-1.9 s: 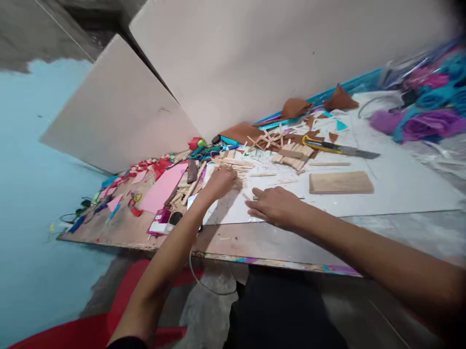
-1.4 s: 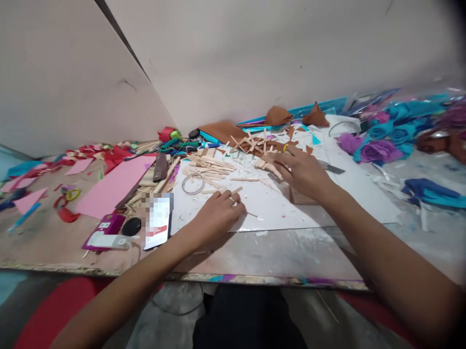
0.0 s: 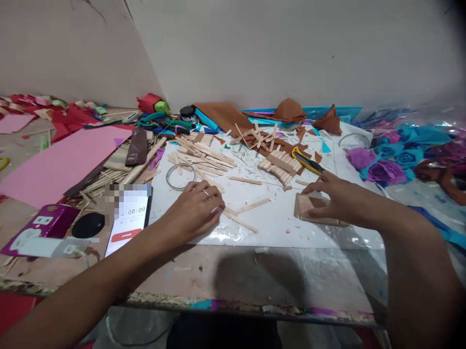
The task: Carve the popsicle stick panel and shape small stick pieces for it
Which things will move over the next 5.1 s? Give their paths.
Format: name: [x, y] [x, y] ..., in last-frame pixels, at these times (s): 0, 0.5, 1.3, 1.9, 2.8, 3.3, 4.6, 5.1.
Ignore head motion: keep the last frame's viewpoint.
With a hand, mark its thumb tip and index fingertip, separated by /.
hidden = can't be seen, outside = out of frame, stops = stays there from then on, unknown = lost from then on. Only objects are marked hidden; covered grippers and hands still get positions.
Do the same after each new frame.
flat wooden block: [317, 209] [311, 215] [278, 226] [286, 211] [267, 224] [247, 222] [252, 224] [252, 224]
carving tool with olive handle: hidden hidden hidden hidden hidden hidden [291, 197] [299, 210]
popsicle stick: [241, 222] [240, 229] [233, 245] [236, 233] [229, 221] [233, 207] [248, 224] [247, 225]
left hand: [219, 209]/[223, 208] [227, 225]/[226, 228] [217, 235]/[219, 238] [221, 232]/[223, 235] [216, 220]/[214, 226] [214, 196]/[212, 198] [231, 229]/[234, 231] [234, 235]/[245, 233]
right hand: [305, 213]/[304, 197] [309, 204]/[309, 186] [287, 221]/[285, 207] [296, 215]/[302, 209] [279, 245]/[267, 216] [256, 209]/[252, 197] [280, 197]/[273, 200] [334, 190]/[301, 226]

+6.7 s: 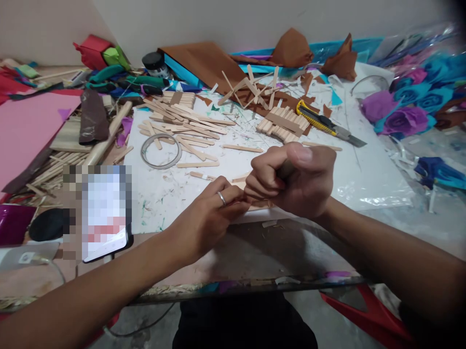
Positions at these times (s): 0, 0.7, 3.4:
carving tool with olive handle: [284, 171] [279, 177] [295, 188]
right hand: [287, 136]/[295, 189] [267, 157]/[290, 195] [307, 166]/[308, 198]

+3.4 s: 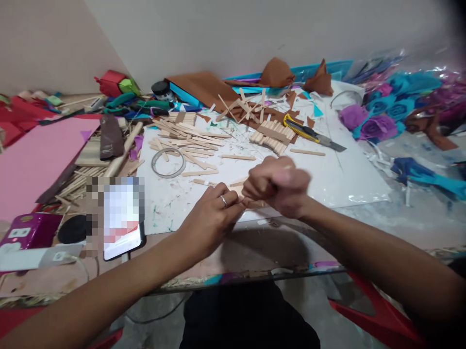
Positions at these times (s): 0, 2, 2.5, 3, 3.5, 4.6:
carving tool with olive handle: [271, 184] [265, 176] [261, 183] [272, 179] [272, 175] [278, 175]
right hand: [272, 168]/[284, 192] [258, 163]/[277, 188] [252, 170]/[269, 195] [275, 159]/[290, 188] [270, 163]/[283, 187] [285, 144]/[279, 189]

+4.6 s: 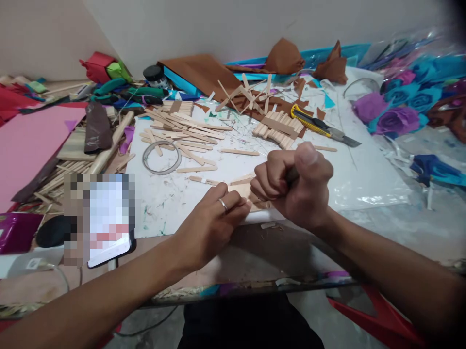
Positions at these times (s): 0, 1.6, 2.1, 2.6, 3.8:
carving tool with olive handle: [291, 175] [273, 185] [290, 181] [313, 176] [279, 185]
left hand: [244, 211]/[248, 216] [242, 212]/[248, 222] [240, 213]/[247, 226] [240, 213]/[251, 209] [242, 211]/[246, 219]
right hand: [306, 134]/[291, 192] [266, 154]/[280, 200] unknown

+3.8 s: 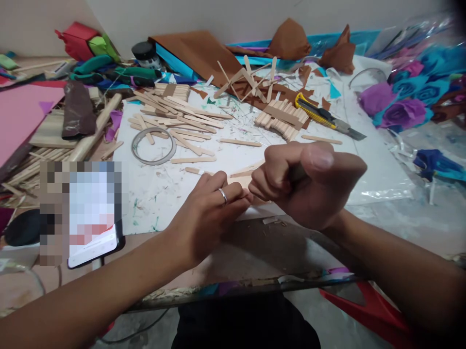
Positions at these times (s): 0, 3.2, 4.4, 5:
carving tool with olive handle: [295, 174] hidden [300, 160] [297, 193]
right hand: [295, 148]/[297, 195] [287, 176]/[291, 202] [345, 92]/[296, 184] [309, 178]/[291, 209]

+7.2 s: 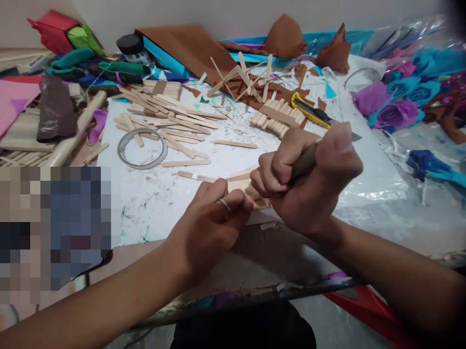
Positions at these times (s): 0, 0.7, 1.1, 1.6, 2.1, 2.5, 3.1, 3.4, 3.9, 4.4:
flat wooden block: [245, 191] [245, 191] [245, 191] [251, 195] [259, 204] stops
carving tool with olive handle: [303, 163] [319, 151] [345, 146] [322, 154] [319, 148] [319, 155] [318, 173] [318, 176] [316, 190] [392, 152]
popsicle stick: [256, 200] [257, 201] [262, 202] [261, 196] [264, 198] [263, 205] [267, 209] [267, 208] stops
left hand: [247, 201]/[243, 218] [245, 209]/[252, 202] [237, 210]/[242, 215] [256, 239]/[267, 205] [260, 250]/[270, 210] [262, 257]/[272, 209] [265, 258]/[271, 209] [266, 257]/[270, 209] [268, 255]/[270, 209] [269, 253]/[274, 209]

